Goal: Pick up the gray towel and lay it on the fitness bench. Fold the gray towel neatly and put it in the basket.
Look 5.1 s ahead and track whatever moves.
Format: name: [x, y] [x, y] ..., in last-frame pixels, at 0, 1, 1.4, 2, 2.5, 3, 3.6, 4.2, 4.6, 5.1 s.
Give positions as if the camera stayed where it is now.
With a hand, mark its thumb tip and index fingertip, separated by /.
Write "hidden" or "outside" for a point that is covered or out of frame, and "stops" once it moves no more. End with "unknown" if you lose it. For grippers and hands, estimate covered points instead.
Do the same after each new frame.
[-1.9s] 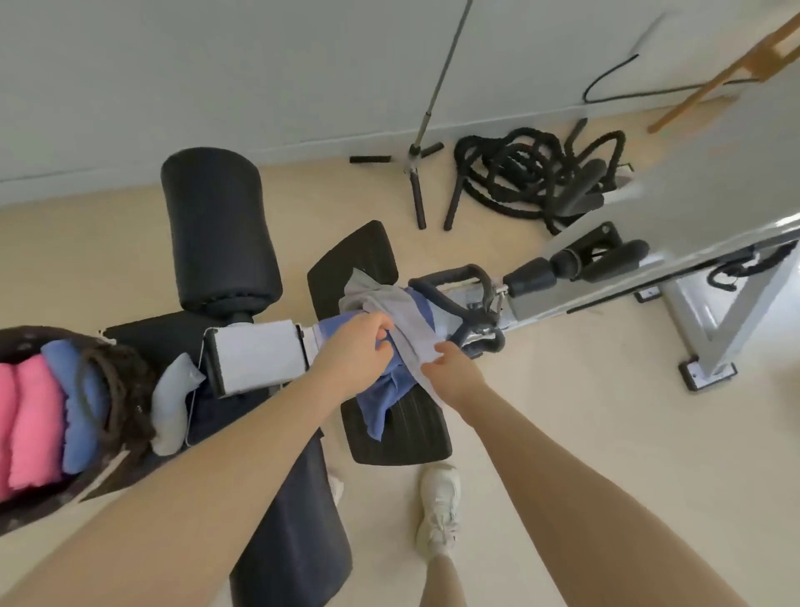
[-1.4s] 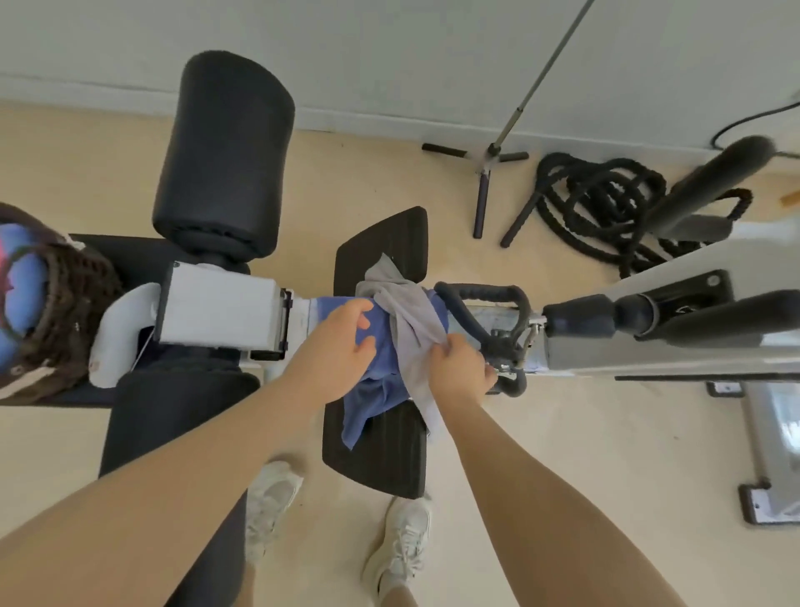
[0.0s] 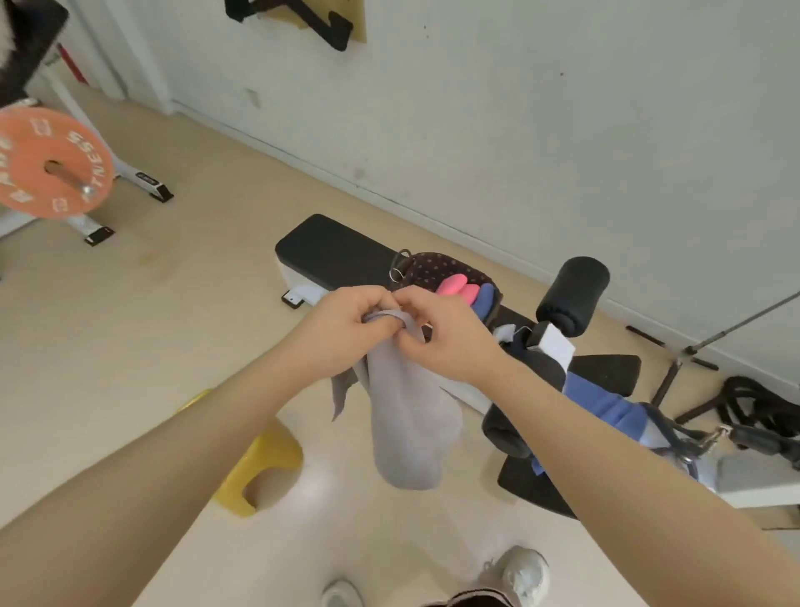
gray towel: [402, 400] [312, 181] [306, 154] [275, 176] [326, 237] [330, 256] [332, 257] [319, 249] stops
left hand: [396, 319]/[403, 326] [274, 151]/[274, 160] [289, 117]/[286, 126] [259, 158]/[253, 164] [329, 200]/[324, 199] [346, 238]/[353, 239] [336, 255]/[342, 237] [326, 276]/[339, 268] [318, 266]/[324, 270] [265, 241]/[272, 238]
right hand: [394, 329]/[381, 308] [383, 149]/[384, 155] [371, 125]/[362, 134] [315, 198]/[315, 211] [370, 225]/[373, 232] [367, 240]/[372, 241] [383, 246]/[397, 234] [358, 274]/[353, 275] [371, 281]/[381, 278] [288, 242]/[289, 237]

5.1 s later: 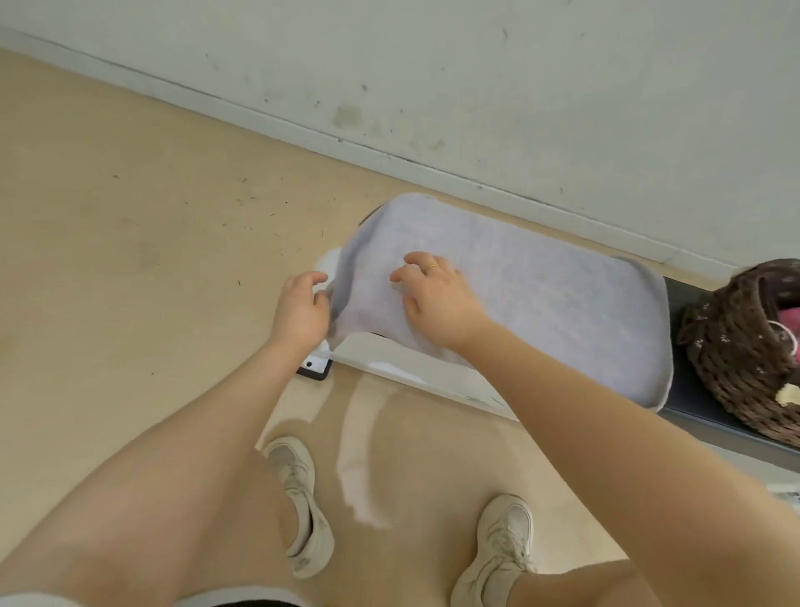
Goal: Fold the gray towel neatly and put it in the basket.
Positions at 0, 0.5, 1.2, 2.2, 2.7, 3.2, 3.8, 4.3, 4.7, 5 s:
gray towel: [500, 294] [478, 281] [428, 293] [442, 285] [448, 297] [459, 273] [566, 295] [546, 327] [543, 327] [549, 317]
left hand: [315, 290]/[322, 275] [337, 295]/[346, 307] [339, 235]/[344, 209] [322, 230]/[316, 223] [338, 240]/[307, 241] [383, 169]/[380, 176] [664, 323]/[697, 317] [539, 249]/[546, 245] [532, 217]/[529, 217] [520, 196]/[517, 202]
right hand: [411, 289]/[394, 270] [384, 252]/[379, 255] [344, 225]/[310, 220] [350, 231]/[367, 234] [403, 215]/[420, 188] [469, 153]/[471, 131] [709, 226]/[692, 222] [673, 282]/[672, 265] [693, 262]/[678, 256] [698, 242]/[687, 237]

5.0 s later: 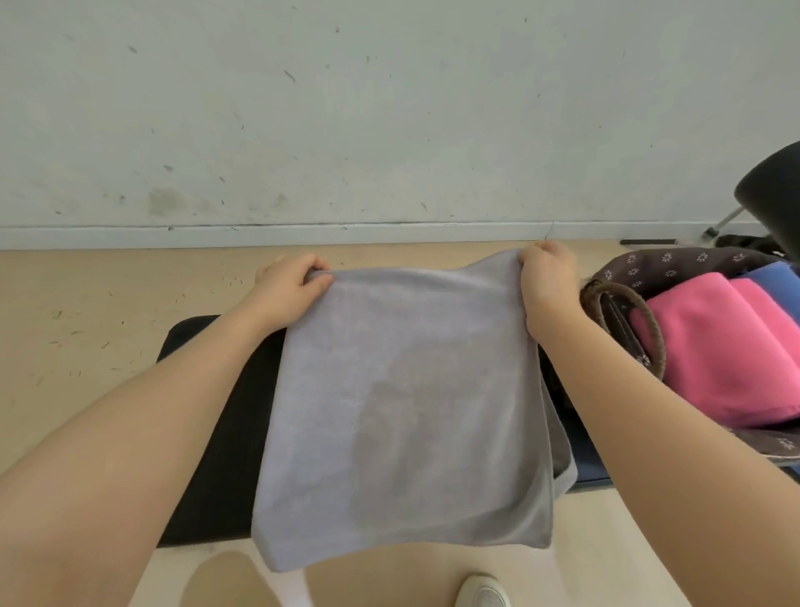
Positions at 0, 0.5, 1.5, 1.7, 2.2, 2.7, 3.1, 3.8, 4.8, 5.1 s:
gray towel: [410, 407] [408, 421] [373, 404] [372, 410] [373, 420] [371, 417] [374, 426] [371, 438] [369, 498] [372, 470]
left hand: [327, 271]/[331, 276] [324, 290]/[306, 310] [379, 425]/[364, 413] [371, 551]/[363, 486] [309, 468]/[312, 456] [270, 511]/[252, 483] [211, 490]/[201, 445] [207, 530]/[230, 524] outside [214, 582]/outside
right hand: [532, 263]/[519, 261] [499, 296]/[498, 301] [492, 381]/[497, 390] [508, 458]/[511, 438] [522, 461]/[499, 453] [465, 480]/[491, 502] [546, 440]/[556, 454] [522, 455]/[533, 497] [545, 579]/[551, 585] [549, 517]/[552, 533]

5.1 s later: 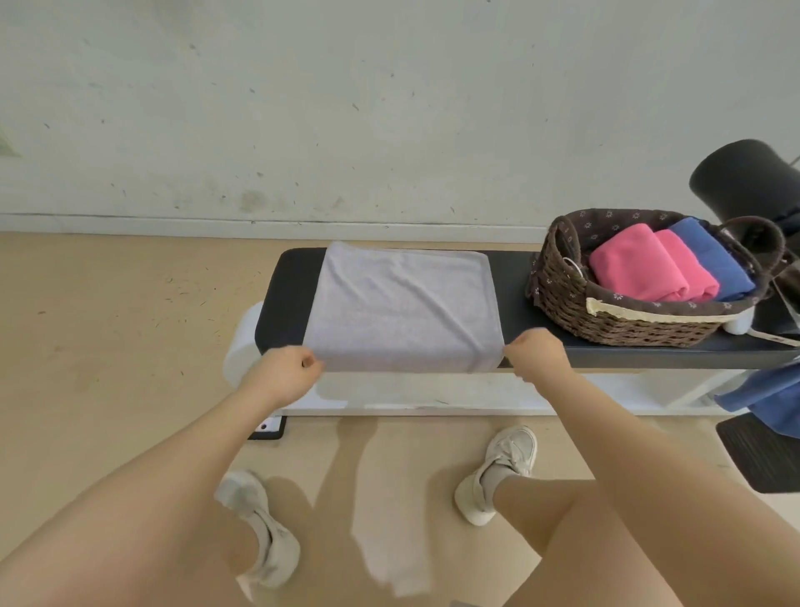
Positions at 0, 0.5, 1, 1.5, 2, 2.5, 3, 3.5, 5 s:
gray towel: [405, 309] [408, 314] [409, 315] [407, 308] [412, 309] [411, 307] [413, 310] [413, 329] [416, 292]
left hand: [316, 359]/[311, 377] [346, 274]/[339, 252] [369, 276]/[349, 249] [367, 272]/[345, 245] [386, 310]/[364, 280] [357, 331]/[338, 299] [320, 361]/[313, 370] [338, 367]/[344, 362] [348, 246]/[356, 255]
right hand: [511, 352]/[511, 359] [482, 260]/[484, 260] [490, 254]/[491, 256] [490, 272]/[497, 287] [495, 317]/[504, 325] [440, 350]/[456, 316] [498, 354]/[503, 365] [485, 366]/[486, 366] [494, 253]/[492, 269]

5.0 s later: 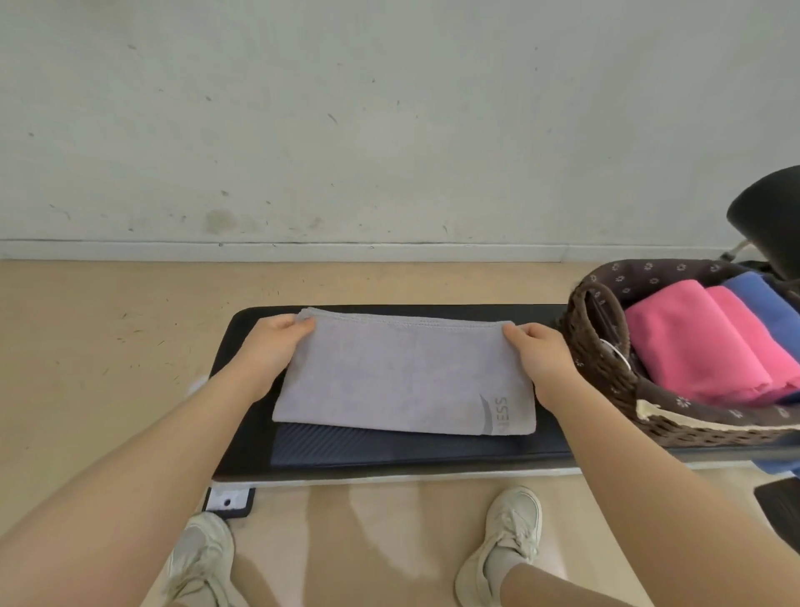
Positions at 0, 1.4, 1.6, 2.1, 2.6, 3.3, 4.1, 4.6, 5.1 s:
gray towel: [406, 374] [402, 368] [406, 370] [385, 364] [363, 359] [362, 365] [406, 362] [404, 361] [413, 400]
left hand: [315, 315]/[326, 327] [376, 370]/[346, 319] [380, 367]/[350, 320] [452, 374]/[456, 334] [377, 342]/[395, 335] [315, 352]/[285, 344] [442, 357]/[429, 341] [453, 412]/[412, 330] [411, 340]/[414, 343]
right hand: [505, 320]/[504, 341] [493, 371]/[515, 343] [488, 384]/[525, 373] [453, 355]/[456, 349] [375, 360]/[382, 348] [367, 360]/[390, 319] [441, 336]/[447, 323] [417, 355]/[437, 367] [418, 401]/[409, 342]

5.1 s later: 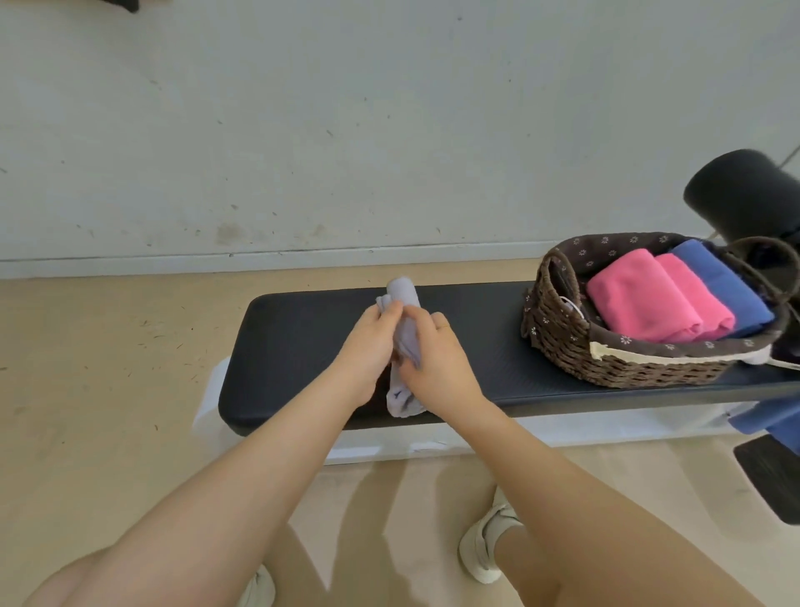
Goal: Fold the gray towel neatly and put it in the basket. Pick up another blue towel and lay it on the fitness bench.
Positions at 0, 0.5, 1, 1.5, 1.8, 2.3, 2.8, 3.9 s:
gray towel: [402, 344] [553, 280] [651, 264] [637, 288] [640, 288] [650, 292] [711, 323] hidden
left hand: [399, 298]/[403, 306] [511, 232]/[524, 220] [616, 227]/[626, 208] [614, 289]/[603, 283] [646, 330]/[608, 266] [618, 301]/[628, 286] [695, 406]/[702, 397] outside
right hand: [407, 350]/[399, 303] [562, 294]/[591, 235] [640, 279]/[658, 259] [630, 303]/[651, 281] [626, 338]/[670, 266] [665, 315]/[681, 293] [781, 430]/[784, 381] outside

